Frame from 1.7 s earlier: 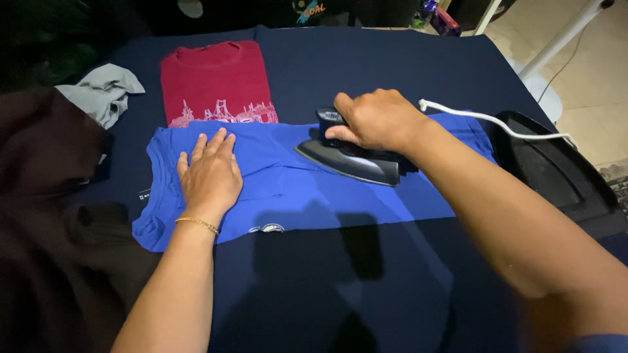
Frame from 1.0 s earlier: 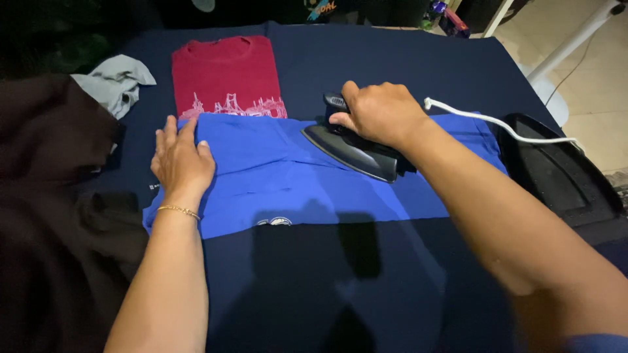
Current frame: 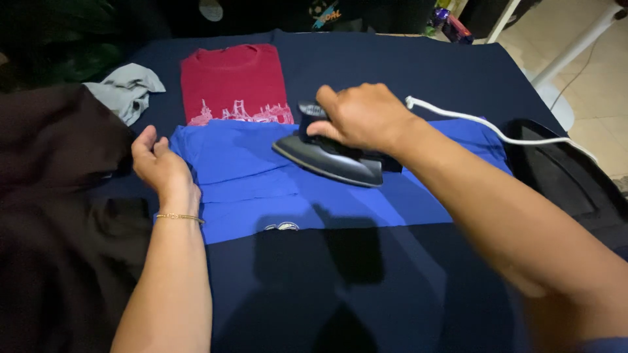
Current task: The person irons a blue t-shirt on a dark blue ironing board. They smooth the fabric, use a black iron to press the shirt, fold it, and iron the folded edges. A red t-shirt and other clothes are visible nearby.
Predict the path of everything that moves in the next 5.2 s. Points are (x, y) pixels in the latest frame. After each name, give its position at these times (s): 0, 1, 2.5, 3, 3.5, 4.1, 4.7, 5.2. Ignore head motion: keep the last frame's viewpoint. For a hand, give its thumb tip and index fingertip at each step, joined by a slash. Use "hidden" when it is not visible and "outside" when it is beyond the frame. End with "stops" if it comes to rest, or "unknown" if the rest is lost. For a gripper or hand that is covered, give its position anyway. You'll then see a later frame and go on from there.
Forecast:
black iron with white cord: (337, 153) (309, 161) (292, 168) (331, 161) (351, 154) (352, 148) (383, 152) (405, 156)
left hand: (161, 145)/(154, 130) (146, 142)/(150, 133) (145, 143)/(149, 136) (255, 150)/(243, 131) (257, 164)/(239, 136) (229, 147)/(204, 132) (219, 151)/(214, 130) (218, 151)/(214, 134)
right hand: (310, 129)/(333, 106) (278, 149)/(292, 121) (257, 152)/(273, 125) (306, 126)/(330, 114) (336, 113)/(358, 108) (337, 106)/(358, 99) (372, 110)/(394, 107) (393, 112)/(418, 110)

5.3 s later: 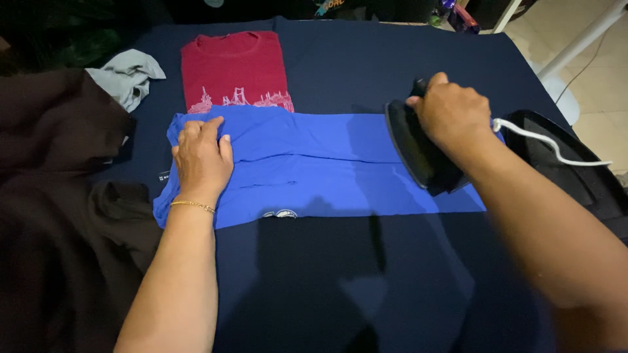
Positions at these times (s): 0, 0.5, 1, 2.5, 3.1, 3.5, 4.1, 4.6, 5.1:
black iron with white cord: (427, 145) (438, 141) (453, 140) (465, 139) (448, 135) (428, 138) (432, 132) (426, 137) (409, 141)
right hand: (415, 97)/(441, 96) (431, 93)/(457, 92) (443, 89)/(471, 90) (460, 88)/(491, 88) (434, 87)/(465, 85) (416, 100)/(445, 95) (420, 86)/(446, 85) (414, 92)/(442, 89) (388, 110)/(415, 99)

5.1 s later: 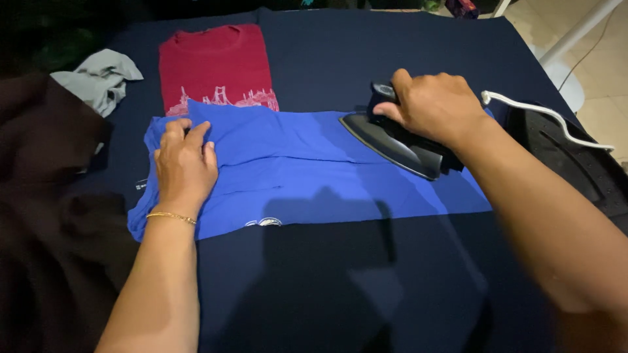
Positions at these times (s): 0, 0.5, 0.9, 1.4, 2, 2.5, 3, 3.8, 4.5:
black iron with white cord: (404, 138) (388, 139) (376, 138) (377, 133) (448, 140) (470, 142) (536, 130) (576, 155) (577, 160)
left hand: (210, 146)/(207, 128) (209, 146)/(207, 123) (210, 147)/(207, 123) (211, 144)/(206, 122) (210, 143)/(205, 121) (272, 162)/(262, 132) (273, 158)/(266, 132) (272, 159)/(266, 133) (269, 161)/(264, 133)
right hand: (383, 107)/(410, 95) (360, 115)/(390, 95) (347, 114)/(375, 92) (350, 97)/(383, 79) (432, 87)/(466, 84) (451, 89)/(486, 86) (527, 71)/(576, 72) (569, 93)/(613, 96) (564, 96)/(607, 99)

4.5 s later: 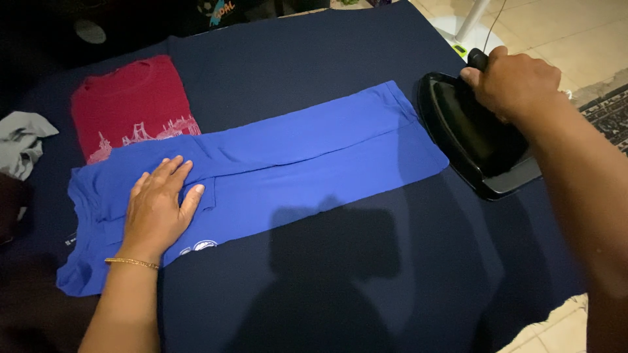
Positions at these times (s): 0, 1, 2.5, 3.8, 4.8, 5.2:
black iron with white cord: (485, 126) (443, 121) stops
blue t-shirt: (260, 176) (260, 176) (260, 173) (220, 189) (226, 182) (221, 182)
left hand: (201, 189)/(190, 163) (201, 188)/(191, 163) (202, 187)/(193, 164) (105, 151)/(172, 149) (176, 166)/(169, 153) (170, 173)/(179, 147)
right hand: (462, 69)/(500, 64) (395, 93)/(422, 69) (397, 118)/(411, 111) (185, 137)/(197, 123) (258, 150)/(261, 133) (267, 149)/(272, 127)

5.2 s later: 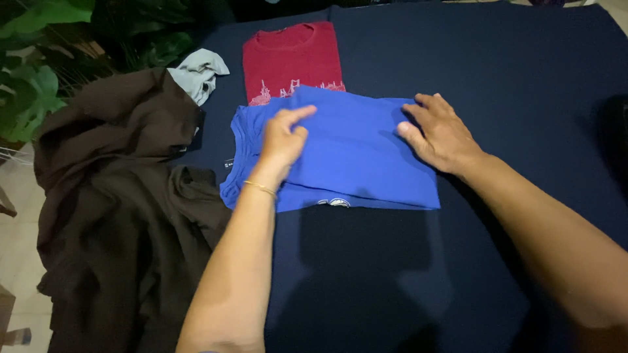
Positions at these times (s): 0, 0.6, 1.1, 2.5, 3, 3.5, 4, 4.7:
blue t-shirt: (336, 150) (318, 150) (319, 151) (427, 141) (424, 150) (425, 156) stops
left hand: (300, 131)/(315, 109) (251, 168)/(262, 122) (243, 160)/(235, 117) (360, 125)/(374, 95) (363, 132)/(346, 97) (376, 203)/(385, 157) (423, 143)/(416, 114) (405, 202)/(390, 121)
right hand: (400, 129)/(406, 108) (378, 128)/(386, 105) (382, 124)/(414, 115) (512, 96)/(516, 114) (502, 109)/(525, 117) (455, 136)/(460, 113) (439, 141)/(447, 111) (447, 169)/(465, 109)

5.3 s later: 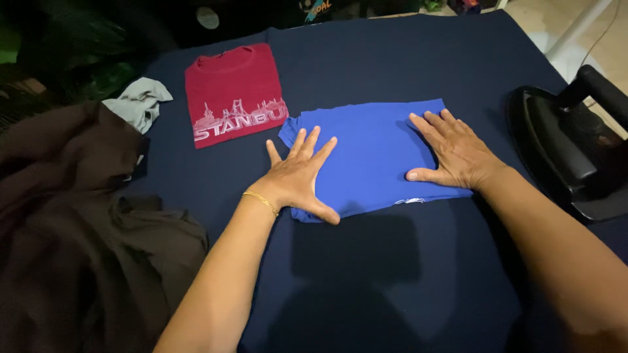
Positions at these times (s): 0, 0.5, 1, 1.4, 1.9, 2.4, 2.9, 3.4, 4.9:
black iron with white cord: (569, 135) (569, 135) (569, 135) (569, 135) (612, 132) (608, 132) (535, 108) (445, 139) (376, 129)
left hand: (342, 224)/(333, 140) (349, 192)/(327, 134) (347, 190)/(327, 134) (342, 187)/(324, 130) (339, 190)/(322, 133) (341, 189)/(322, 133) (340, 188)/(319, 130) (344, 191)/(315, 134) (345, 191)/(310, 133)
right hand: (406, 179)/(413, 116) (411, 157)/(421, 117) (424, 155)/(436, 117) (517, 105)/(535, 65) (574, 93)/(613, 69) (581, 86)/(616, 74) (489, 76)/(516, 57) (420, 107)/(437, 85) (358, 101)/(386, 80)

